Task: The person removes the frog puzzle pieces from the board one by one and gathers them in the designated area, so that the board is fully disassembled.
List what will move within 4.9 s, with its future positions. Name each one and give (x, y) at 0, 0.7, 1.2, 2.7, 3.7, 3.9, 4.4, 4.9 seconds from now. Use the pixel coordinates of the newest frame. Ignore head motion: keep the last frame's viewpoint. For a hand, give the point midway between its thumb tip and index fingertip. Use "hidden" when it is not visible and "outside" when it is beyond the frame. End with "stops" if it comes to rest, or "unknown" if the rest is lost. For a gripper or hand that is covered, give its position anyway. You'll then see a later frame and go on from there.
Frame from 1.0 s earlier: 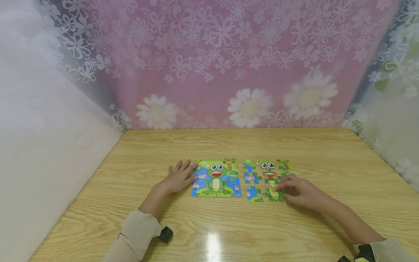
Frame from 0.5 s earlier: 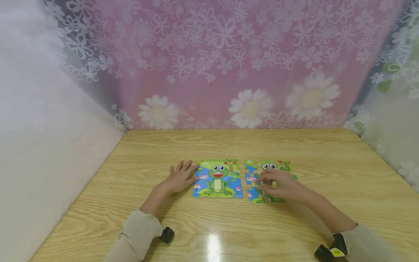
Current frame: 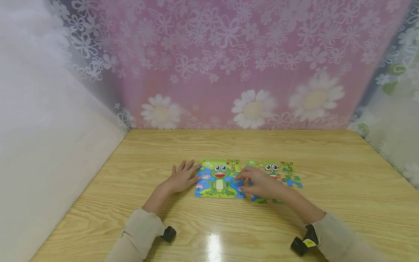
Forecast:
blue and green corner puzzle piece with pink lotus: (237, 191) (236, 191) (236, 188) (255, 181) (293, 190) (297, 193) (300, 196) (299, 196)
right hand: (241, 185) (239, 190) (238, 189) (259, 183) (298, 192) (302, 195) (305, 198) (305, 200)

